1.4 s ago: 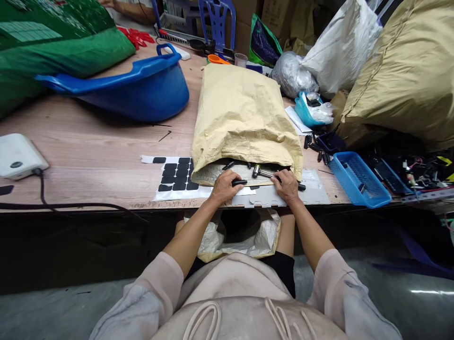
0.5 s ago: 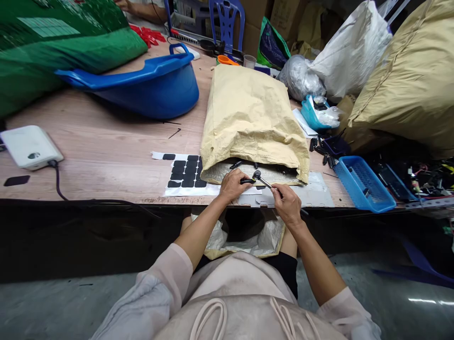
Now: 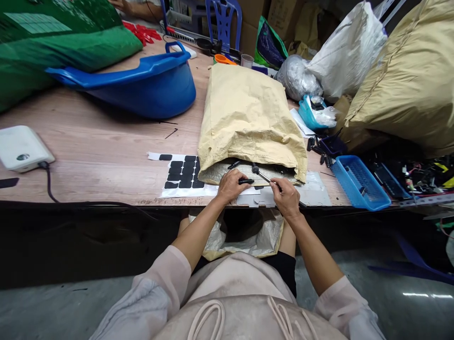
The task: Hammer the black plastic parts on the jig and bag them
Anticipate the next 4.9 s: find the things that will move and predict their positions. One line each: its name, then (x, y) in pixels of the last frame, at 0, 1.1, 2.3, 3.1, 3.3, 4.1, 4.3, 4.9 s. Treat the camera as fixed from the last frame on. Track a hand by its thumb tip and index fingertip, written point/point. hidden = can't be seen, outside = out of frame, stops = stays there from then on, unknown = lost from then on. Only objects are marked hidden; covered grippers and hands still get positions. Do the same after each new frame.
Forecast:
black plastic part: (233, 164) (233, 164) (245, 179) (247, 178) (245, 178) (246, 180) (258, 207) hidden
left hand: (248, 184)/(247, 181) (254, 230)/(254, 227) (245, 182)/(244, 180) (247, 182)/(246, 180) (247, 182)/(245, 180) (246, 183)/(246, 181) (256, 210)/(256, 207) (251, 229)/(253, 225)

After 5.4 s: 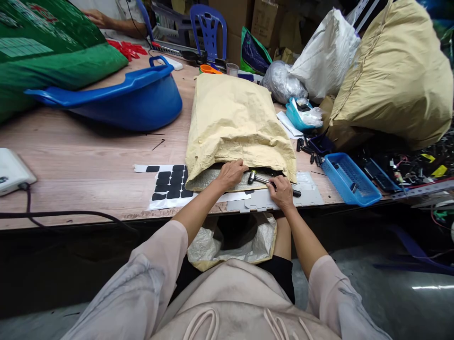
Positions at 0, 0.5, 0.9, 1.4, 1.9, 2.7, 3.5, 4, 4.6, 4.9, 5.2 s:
small metal hammer with black grip: (270, 183) (271, 184) (271, 183) (268, 184) (261, 191) (269, 182) stops
black plastic part: hidden hidden hidden (225, 169) (225, 169) (225, 169) (225, 169) (225, 169) (227, 170) (239, 182) (240, 182)
left hand: (239, 172)/(246, 172) (245, 182)/(243, 181) (236, 188)/(236, 182) (236, 186)/(237, 183) (237, 185)/(237, 182) (236, 186)/(237, 183) (233, 193)/(235, 190) (241, 236)/(244, 229) (226, 173)/(225, 171) (237, 186)/(236, 183) (238, 186)/(238, 183)
right hand: (269, 183)/(268, 182) (269, 183)/(268, 182) (269, 183)/(268, 183) (268, 183)/(266, 183) (261, 187)/(258, 189) (267, 180)/(266, 181) stops

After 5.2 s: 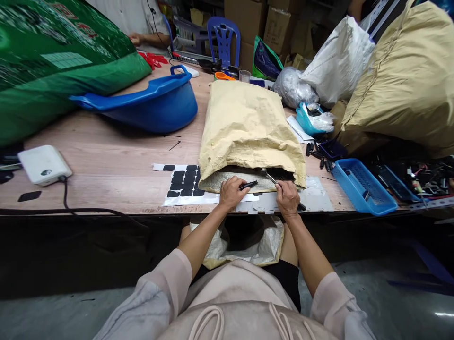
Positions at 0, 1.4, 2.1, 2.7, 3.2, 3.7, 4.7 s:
black plastic part: (248, 184) (248, 186) (260, 233) hidden hidden hidden hidden
left hand: (247, 188)/(246, 185) (246, 191)/(245, 188) (254, 235)/(256, 231) (234, 237)/(237, 234) (255, 228)/(255, 232) (248, 171)/(251, 167) (245, 180)/(249, 177)

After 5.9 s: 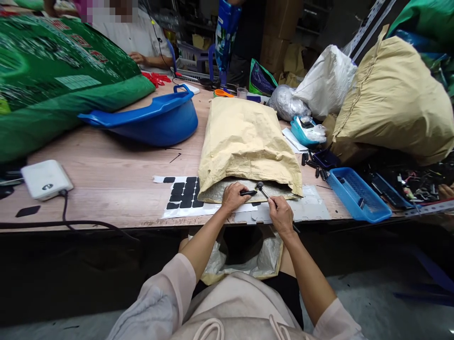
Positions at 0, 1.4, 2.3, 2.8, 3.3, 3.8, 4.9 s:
small metal hammer with black grip: (272, 202) (267, 204) (279, 194) stops
black plastic part: (248, 193) (246, 193) (247, 195) (247, 195) (247, 195) (252, 203) hidden
left hand: (248, 196)/(248, 193) (248, 196)/(249, 193) (247, 198)/(247, 195) (247, 199)/(247, 196) (247, 199)/(247, 196) (253, 207)/(253, 205) (230, 181)/(231, 180)
right hand: (270, 198)/(267, 200) (265, 199)/(262, 200) (275, 192)/(275, 192) stops

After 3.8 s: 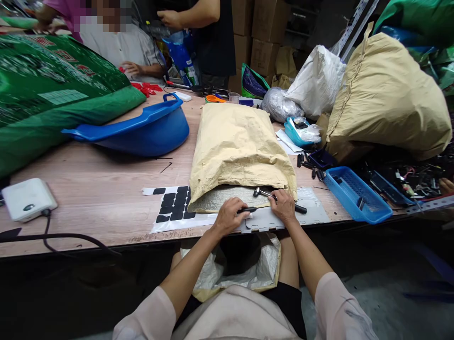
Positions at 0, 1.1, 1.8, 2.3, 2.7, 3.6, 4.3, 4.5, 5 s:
small metal hammer with black grip: (275, 198) (276, 199) (275, 198) (275, 198) (275, 200) (264, 209) (278, 200) stops
black plastic part: hidden hidden (236, 194) (244, 201) (244, 200) (242, 200) (246, 201) (245, 202) hidden
left hand: (248, 214)/(249, 212) (224, 187)/(226, 186) (230, 196)/(231, 194) (244, 206)/(243, 202) (243, 204)/(243, 200) (244, 203)/(243, 201) (244, 204)/(244, 201) (244, 206)/(244, 202) (245, 264)/(250, 259)
right hand: (271, 196)/(271, 196) (271, 196)/(271, 196) (271, 196)/(271, 196) (271, 197)/(271, 195) (271, 196)/(269, 196) (259, 206)/(256, 203) (273, 197)/(271, 196) stops

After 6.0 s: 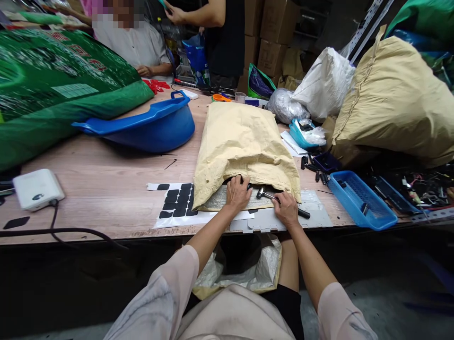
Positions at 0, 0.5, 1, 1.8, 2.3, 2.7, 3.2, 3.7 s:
small metal hammer with black grip: (279, 200) (278, 200) (278, 201) (272, 207) (266, 208) (270, 203) (278, 201) (279, 201)
black plastic part: hidden hidden (242, 193) (246, 200) (246, 200) (246, 200) (247, 203) hidden
left hand: (250, 189)/(249, 179) (244, 185)/(242, 181) (243, 195)/(243, 192) (244, 203)/(246, 199) (244, 203)/(245, 193) (243, 204)/(244, 193) (245, 208)/(247, 205) (248, 261)/(250, 260)
right hand: (275, 199)/(273, 198) (274, 199)/(273, 198) (274, 199)/(273, 198) (268, 204)/(263, 202) (262, 205)/(258, 203) (266, 200)/(264, 199) (275, 198)/(274, 197) (275, 198)/(274, 197)

